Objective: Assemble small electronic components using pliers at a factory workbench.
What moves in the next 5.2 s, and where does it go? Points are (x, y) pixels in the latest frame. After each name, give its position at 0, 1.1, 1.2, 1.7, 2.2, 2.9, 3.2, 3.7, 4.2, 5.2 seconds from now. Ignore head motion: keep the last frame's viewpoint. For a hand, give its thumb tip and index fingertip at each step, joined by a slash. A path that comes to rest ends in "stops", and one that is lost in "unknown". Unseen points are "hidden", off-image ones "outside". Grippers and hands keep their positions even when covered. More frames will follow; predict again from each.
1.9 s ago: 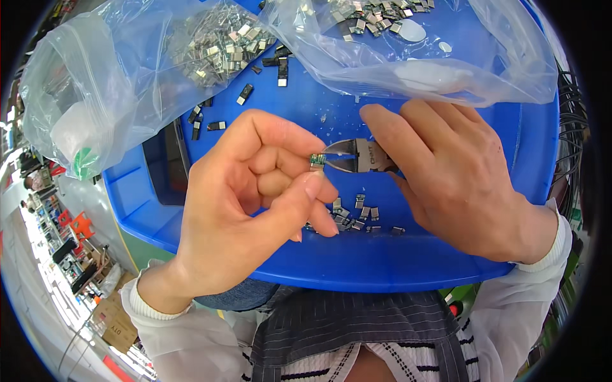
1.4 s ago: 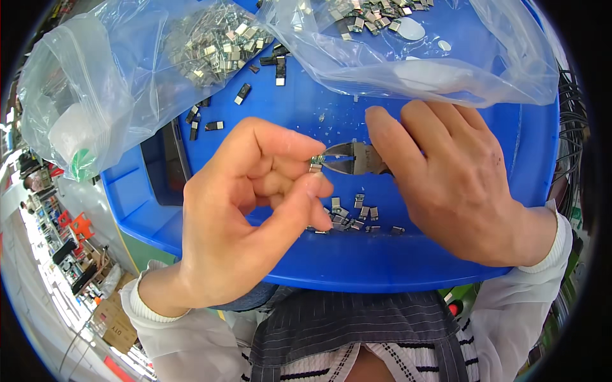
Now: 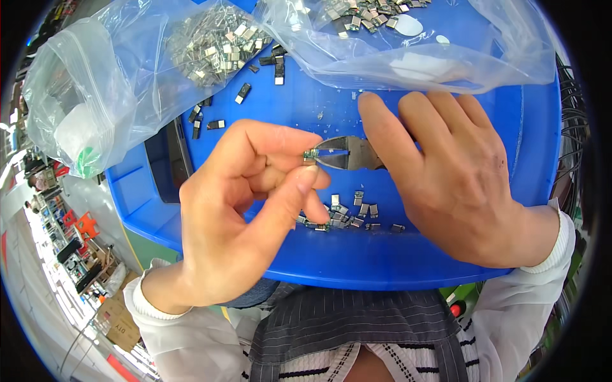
left hand: (311, 177)/(309, 141) (315, 159)/(336, 164) (314, 162)/(337, 162) (314, 173)/(334, 169) (311, 165)/(337, 169) (313, 170)/(336, 169) (315, 172)/(336, 173) (310, 163)/(336, 175) (313, 172)/(336, 178) (307, 167)/(330, 187)
right hand: (397, 138)/(381, 105) (401, 136)/(391, 106) (399, 137)/(388, 103) (397, 139)/(389, 114) (394, 145)/(385, 117) (406, 137)/(393, 106) (404, 140)/(392, 110) (407, 133)/(390, 100) (409, 138)/(395, 111) (400, 147)/(386, 115)

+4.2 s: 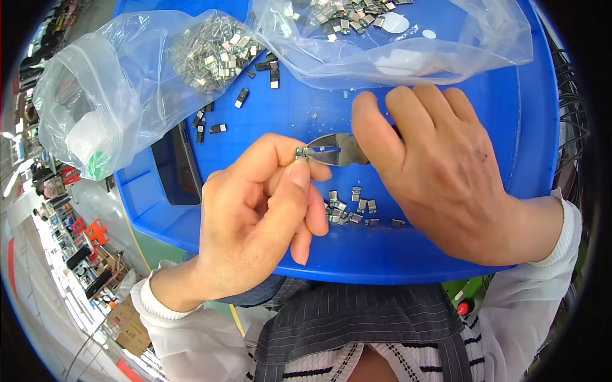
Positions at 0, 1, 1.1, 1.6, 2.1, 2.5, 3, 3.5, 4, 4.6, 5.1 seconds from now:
cutting pliers with black and blue handles: (352, 150) (353, 150) (354, 151) (352, 162) (355, 161) (354, 159) (360, 166) (360, 159) stops
small metal connector with green circuit board: (301, 154) (300, 154) (301, 154) (304, 158) (306, 162) (308, 165) stops
right hand: (396, 131)/(379, 104) (387, 140)/(370, 109) (386, 140)/(370, 110) (389, 151)/(375, 125) (386, 162)/(375, 136) (391, 144)/(377, 117) (391, 164)/(379, 142) (393, 142)/(379, 111) (400, 145)/(382, 117) (388, 197)/(370, 157) (394, 139)/(375, 107)

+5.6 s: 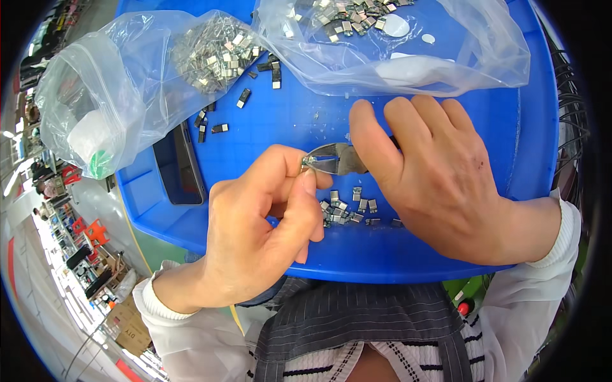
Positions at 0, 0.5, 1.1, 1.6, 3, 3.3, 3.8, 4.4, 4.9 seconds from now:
cutting pliers with black and blue handles: (350, 159) (355, 158) (350, 153) (351, 158) (350, 155) (349, 150) (349, 149) (351, 138) (427, 160)
small metal connector with green circuit board: (307, 163) (309, 160) (310, 160) (308, 159) (304, 155) (306, 154) (309, 155) (299, 143) (337, 200)
left hand: (308, 180)/(321, 181) (309, 174)/(327, 183) (312, 177)/(322, 177) (311, 175)/(323, 179) (305, 168)/(323, 175) (309, 166)/(321, 173) (311, 169)/(323, 175) (296, 166)/(317, 159) (308, 220)/(320, 202)
right hand: (391, 138)/(373, 109) (385, 163)/(368, 130) (393, 135)/(377, 110) (387, 154)/(372, 128) (382, 174)/(368, 149) (390, 136)/(375, 112) (391, 132)/(377, 108) (373, 144)/(355, 116) (372, 203)/(351, 177)

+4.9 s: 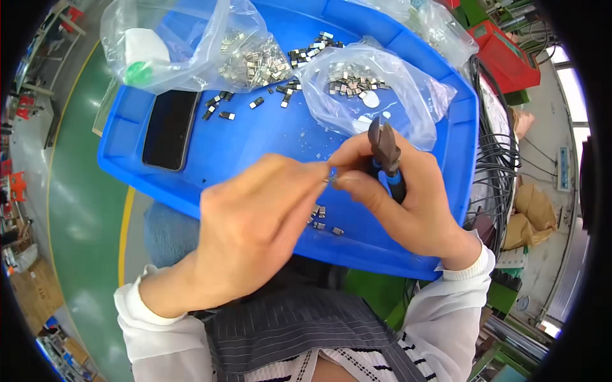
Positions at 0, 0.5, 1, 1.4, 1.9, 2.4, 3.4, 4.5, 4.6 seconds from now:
cutting pliers with black and blue handles: (389, 160) (428, 152) (384, 162) (352, 187) (339, 187) (334, 189) (309, 202) (322, 191) (323, 191)
small metal connector with green circuit board: (330, 178) (319, 194) (303, 194) (296, 184) (299, 181) (299, 183) (286, 186) (293, 187) (293, 188)
left hand: (307, 187)/(322, 173) (317, 206)/(303, 199) (301, 208)/(287, 194) (297, 202)/(294, 168) (300, 198)/(296, 168) (299, 197)/(298, 170) (284, 195)/(278, 169) (297, 198)/(289, 172) (296, 198)/(289, 172)
right hand: (349, 187)/(341, 165) (356, 189)/(348, 169) (346, 179)/(331, 159) (356, 191)/(333, 158) (354, 191)/(340, 151) (353, 188)/(344, 164) (333, 225)/(327, 203) (345, 186)/(348, 176) (345, 186)/(348, 176)

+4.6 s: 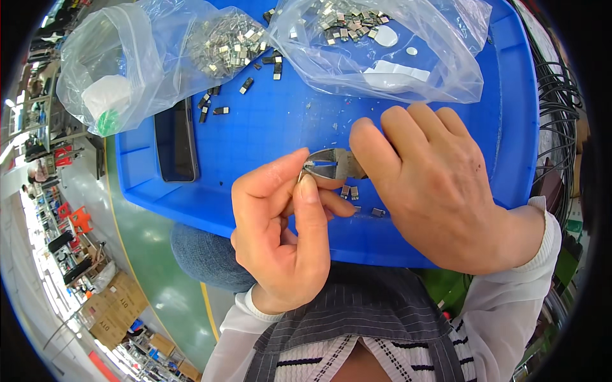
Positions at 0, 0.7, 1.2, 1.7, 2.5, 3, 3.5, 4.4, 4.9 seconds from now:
cutting pliers with black and blue handles: (350, 163) (346, 160) (347, 181) (351, 162) (342, 139) (339, 134) (336, 134) hidden hidden
small metal connector with green circuit board: (303, 172) (298, 162) (294, 168) (295, 166) (298, 176) (274, 141) hidden hidden hidden
clear plastic bag with white label: (381, 46) (381, 46) (381, 46) (381, 46) (381, 46) (381, 46) (381, 46) (381, 46) (417, 54)
left hand: (310, 183)/(293, 154) (297, 176)/(287, 145) (286, 185)/(280, 154) (288, 181)/(277, 152) (296, 188)/(288, 172) (256, 167)/(272, 153) (284, 68)/(301, 36) outside outside
right hand: (379, 151)/(379, 139) (376, 165)/(363, 147) (365, 206)/(358, 188) (369, 175)/(356, 152) (362, 181)/(362, 163) (360, 158)/(363, 142) (359, 147)/(364, 132) (354, 177)/(352, 163) (349, 175)/(348, 162)

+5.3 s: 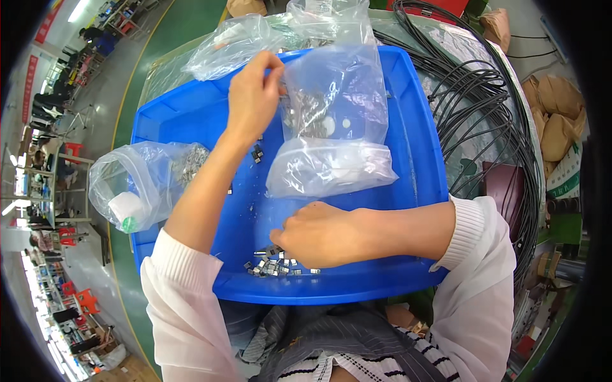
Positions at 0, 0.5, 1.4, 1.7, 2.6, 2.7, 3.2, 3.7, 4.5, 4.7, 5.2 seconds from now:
cutting pliers with black and blue handles: (272, 250) (273, 246) (272, 252) (273, 255) (273, 255) (273, 255) (408, 76) (356, 110) (333, 154) (331, 151) (321, 163)
clear plastic bag with white label: (334, 122) (319, 96) (329, 98) (344, 110) (318, 109) (296, 112) (203, 116) (216, 141) (206, 185) (211, 179) (220, 192)
small bunch of metal connectors: (274, 265) (274, 265) (274, 265) (274, 265) (274, 265) (274, 265) (274, 265) (274, 265) (284, 253) (285, 253) (280, 256)
left hand: (281, 75)/(282, 70) (250, 51)/(255, 44) (258, 43)/(264, 28) (256, 65)/(276, 53) (183, 70)/(174, 52) (149, 62)/(141, 51) (144, 85)/(149, 80) (163, 143)/(153, 123) (271, 261)/(295, 250) (267, 260)/(294, 255) (278, 258)/(285, 257)
right hand: (295, 252)/(296, 240) (293, 249)/(294, 236) (295, 252)/(296, 241) (295, 254)/(296, 243) (296, 252)/(297, 242) (298, 254)/(298, 245) (338, 110)/(339, 90) (292, 93)/(310, 84) (249, 115)/(272, 113) (258, 111)/(278, 112) (236, 129)/(257, 131)

